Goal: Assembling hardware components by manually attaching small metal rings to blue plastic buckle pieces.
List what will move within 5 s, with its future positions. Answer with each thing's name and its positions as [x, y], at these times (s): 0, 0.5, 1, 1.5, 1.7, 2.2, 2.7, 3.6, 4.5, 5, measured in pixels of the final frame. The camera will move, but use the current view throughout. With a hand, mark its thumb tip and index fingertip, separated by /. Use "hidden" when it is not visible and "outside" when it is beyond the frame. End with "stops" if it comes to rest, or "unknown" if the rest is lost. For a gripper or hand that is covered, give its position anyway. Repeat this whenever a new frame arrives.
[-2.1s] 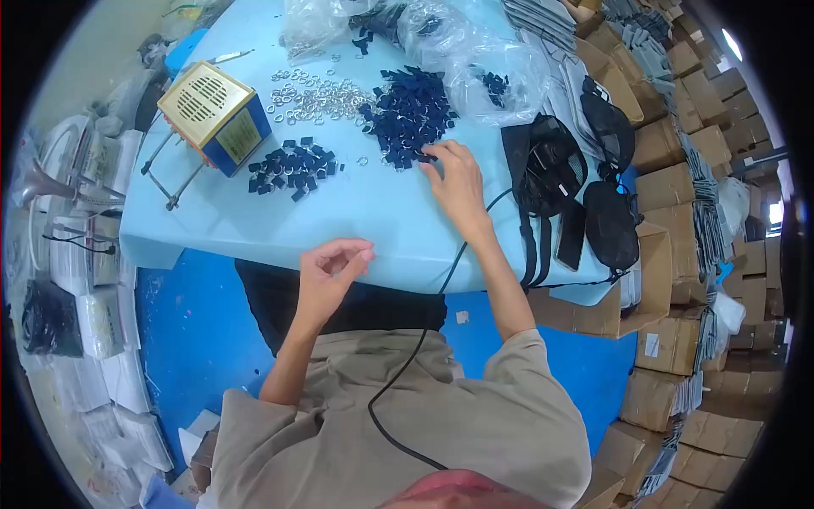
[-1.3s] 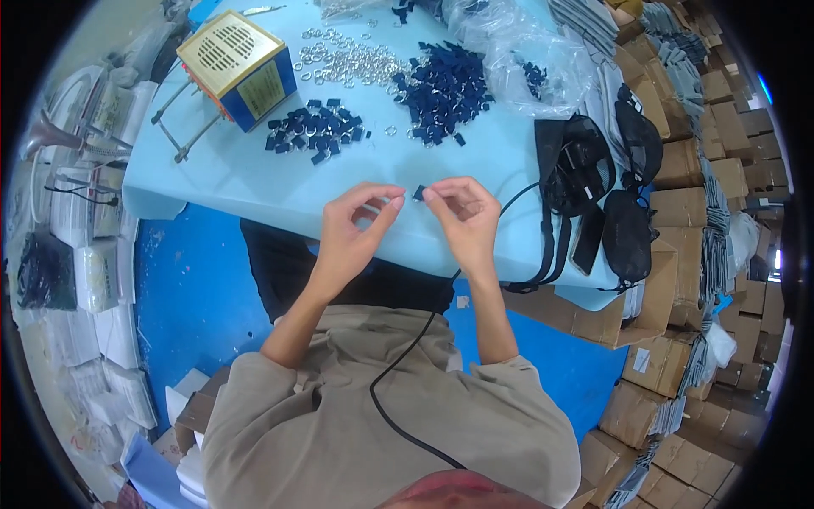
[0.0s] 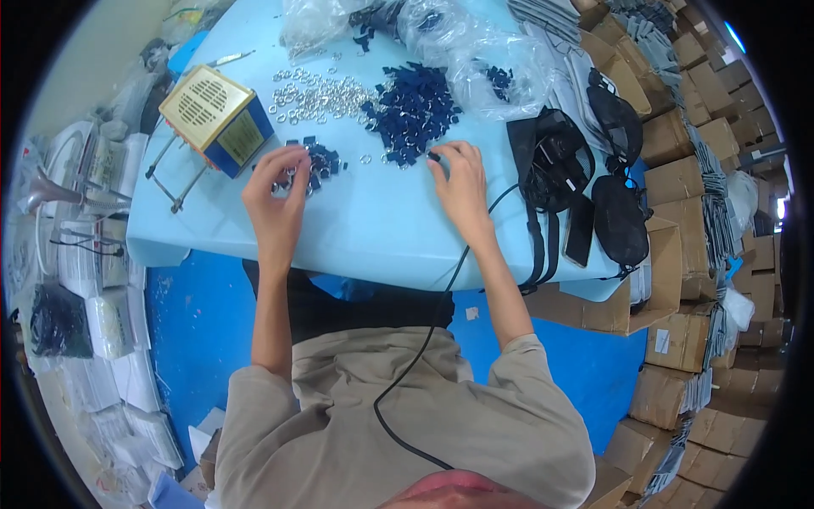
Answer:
navy tab with metal ring: [434, 157] [395, 211] [388, 234] [388, 243] [384, 236] [380, 239] hidden hidden hidden hidden
navy tab with metal ring: hidden hidden hidden hidden hidden hidden [409, 160] [412, 174] [377, 234] [378, 242]
left hand: [308, 162]/[306, 155] [379, 219]/[383, 206] [382, 243]/[384, 232] [382, 253]/[386, 248] [378, 249]/[380, 243] [371, 249]/[376, 244] [321, 178]/[320, 166] [373, 194]/[374, 183] [369, 236]/[373, 233] [370, 244]/[375, 238]
right hand: [437, 161]/[440, 151] [402, 215]/[400, 197] [396, 237]/[396, 198] [392, 241]/[397, 208] [390, 247]/[395, 226] [391, 247]/[399, 239] [410, 168]/[413, 153] [408, 180]/[411, 171] [382, 241]/[391, 233] [384, 245]/[390, 233]

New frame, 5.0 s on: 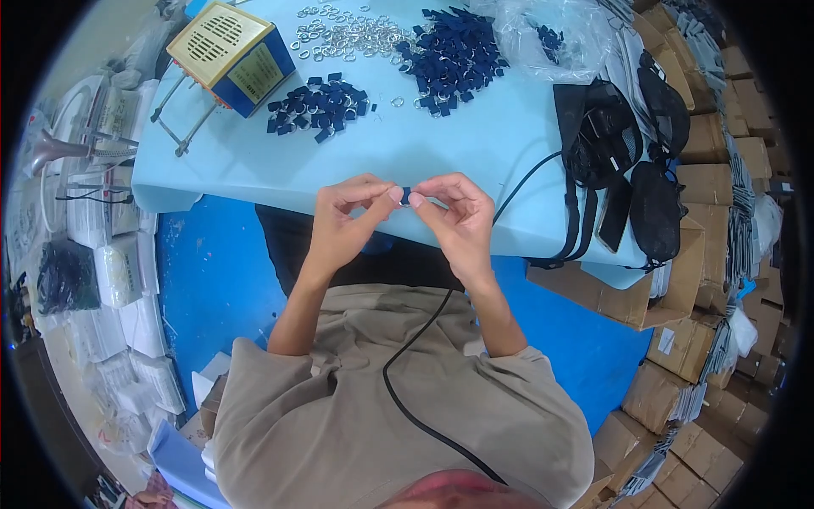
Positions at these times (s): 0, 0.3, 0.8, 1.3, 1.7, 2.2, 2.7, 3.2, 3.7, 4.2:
navy tab with metal ring: [406, 196] [408, 206] [365, 132] hidden hidden hidden hidden hidden hidden hidden
navy tab with metal ring: hidden hidden hidden [453, 112] [458, 120] [461, 122] [441, 171] [417, 200] [420, 204] [418, 210]
left hand: [397, 197]/[403, 191] [398, 207]/[404, 202] [356, 137]/[355, 134] [374, 144]/[378, 135] [403, 181]/[404, 168] [479, 403]/[411, 433] [420, 192]/[417, 171] [403, 205]/[404, 199] [407, 213]/[410, 210] [407, 217]/[409, 210]
right hand: [412, 200]/[421, 187] [416, 205]/[420, 194] [425, 165]/[426, 159] [451, 123]/[455, 110] [455, 129]/[458, 115] [461, 131]/[465, 122] [450, 173]/[452, 161] [425, 206]/[424, 192] [425, 211]/[425, 194] [427, 214]/[429, 200]

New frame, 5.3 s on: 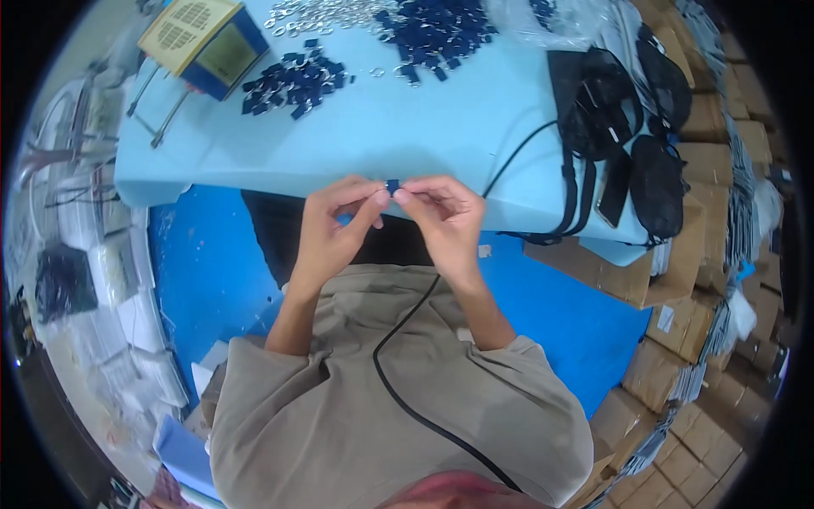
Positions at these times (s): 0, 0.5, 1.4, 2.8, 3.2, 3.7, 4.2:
navy tab with metal ring: [440, 74] [440, 74] [440, 74] [445, 86] [386, 169] [383, 188] [387, 197]
left hand: [383, 197]/[389, 191] [381, 204]/[388, 199] [387, 201]/[396, 201] [363, 189]/[371, 192] [378, 183]/[378, 174] [378, 197]/[378, 192] [381, 204]/[390, 199]
right hand: [401, 194]/[405, 186] [398, 198]/[403, 189] [409, 194]/[415, 186] [452, 94]/[456, 87] [395, 181]/[398, 164] [396, 194]/[395, 184] [401, 201]/[403, 193]

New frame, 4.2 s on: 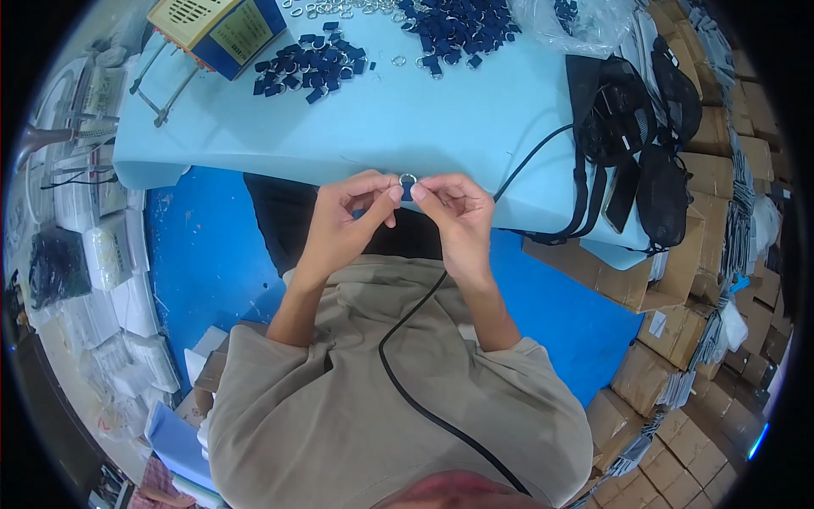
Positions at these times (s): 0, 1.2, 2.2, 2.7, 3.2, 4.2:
navy tab with metal ring: [474, 61] [474, 61] [474, 61] [474, 61] [490, 64] [396, 193]
left hand: [399, 193]/[407, 188] [395, 202]/[402, 202] [390, 206]/[394, 213] [387, 205]/[392, 210] [384, 191]/[390, 196] [382, 195]/[388, 185]
right hand: [418, 192]/[421, 183] [411, 202]/[436, 204] [430, 194]/[452, 192] [543, 42]/[556, 44] [490, 74]/[486, 62] [403, 202]/[404, 190]

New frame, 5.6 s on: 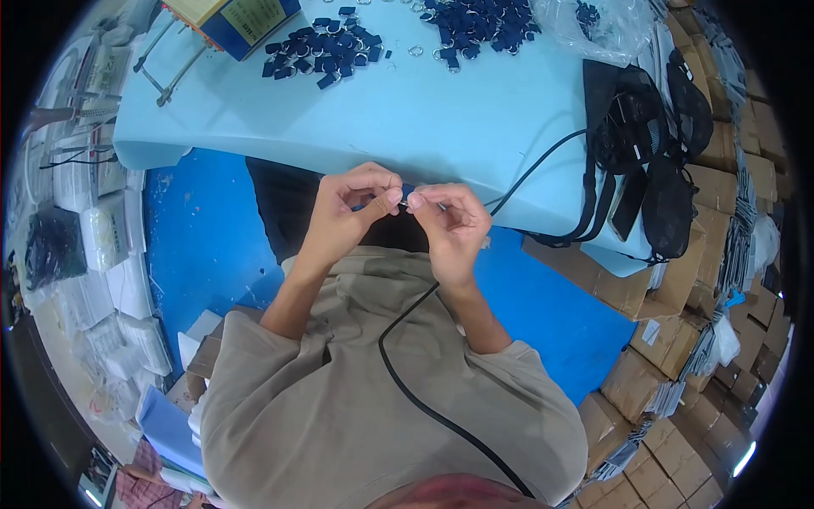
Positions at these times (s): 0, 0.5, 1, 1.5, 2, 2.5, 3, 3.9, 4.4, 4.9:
navy tab with metal ring: [406, 196] [383, 137] hidden hidden hidden hidden hidden hidden hidden hidden
navy tab with metal ring: [453, 64] [453, 64] [447, 68] [402, 150] [402, 169] [401, 172] [398, 184] hidden hidden hidden
navy tab with metal ring: [446, 53] [446, 53] [446, 53] [446, 53] [446, 53] [446, 53] [446, 53] [446, 53] [445, 61] [412, 157]
left hand: [399, 194]/[402, 190] [378, 148]/[377, 139] [366, 133]/[365, 124] [396, 159]/[397, 146] [392, 171]/[395, 167] [393, 174]/[393, 167] [388, 178]/[388, 175] [380, 177]/[383, 180] [395, 197]/[399, 199] [399, 167]/[399, 153]
right hand: [415, 200]/[424, 194] [421, 145]/[420, 144] [447, 84]/[456, 77] [405, 164]/[418, 158] [408, 180]/[423, 175] [408, 178]/[418, 164] [407, 188]/[422, 184] [604, 15]/[622, 23] [438, 72]/[442, 62] [413, 163]/[408, 141]

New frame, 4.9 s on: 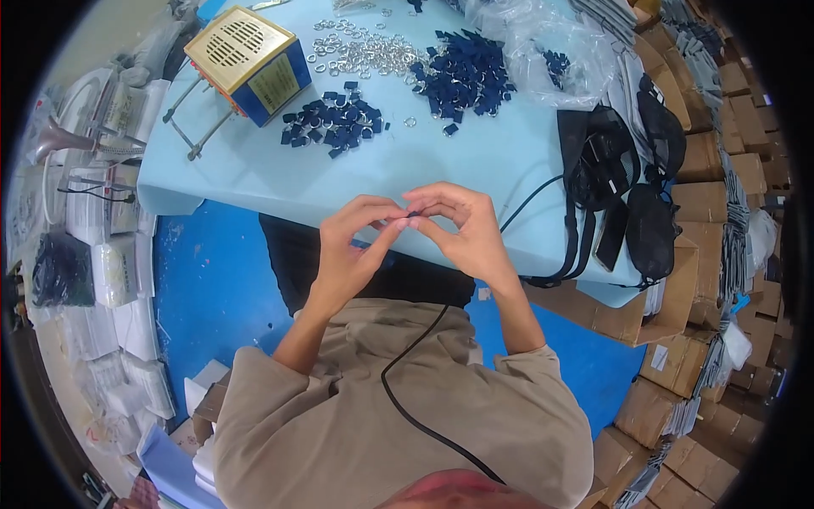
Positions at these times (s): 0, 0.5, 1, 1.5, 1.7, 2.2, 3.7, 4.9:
navy tab with metal ring: [412, 214] [400, 229] [402, 238] [402, 245] [404, 246] [409, 245] hidden hidden
navy tab with metal ring: [450, 129] [450, 129] [450, 129] [450, 129] [450, 129] [450, 129] [402, 208] [402, 235]
left hand: [401, 223]/[401, 211] [395, 241]/[393, 229] [393, 239]/[390, 235] [398, 244]/[396, 242] [397, 245]/[396, 244] [401, 242]/[406, 243] [394, 218]/[393, 207] [392, 235]/[397, 235]
right hand: [413, 219]/[409, 200] [408, 236]/[414, 218] [405, 247]/[412, 234] [409, 249]/[418, 240] [410, 246]/[417, 239] [418, 242]/[426, 235] [406, 214]/[409, 202] [410, 232]/[405, 228]

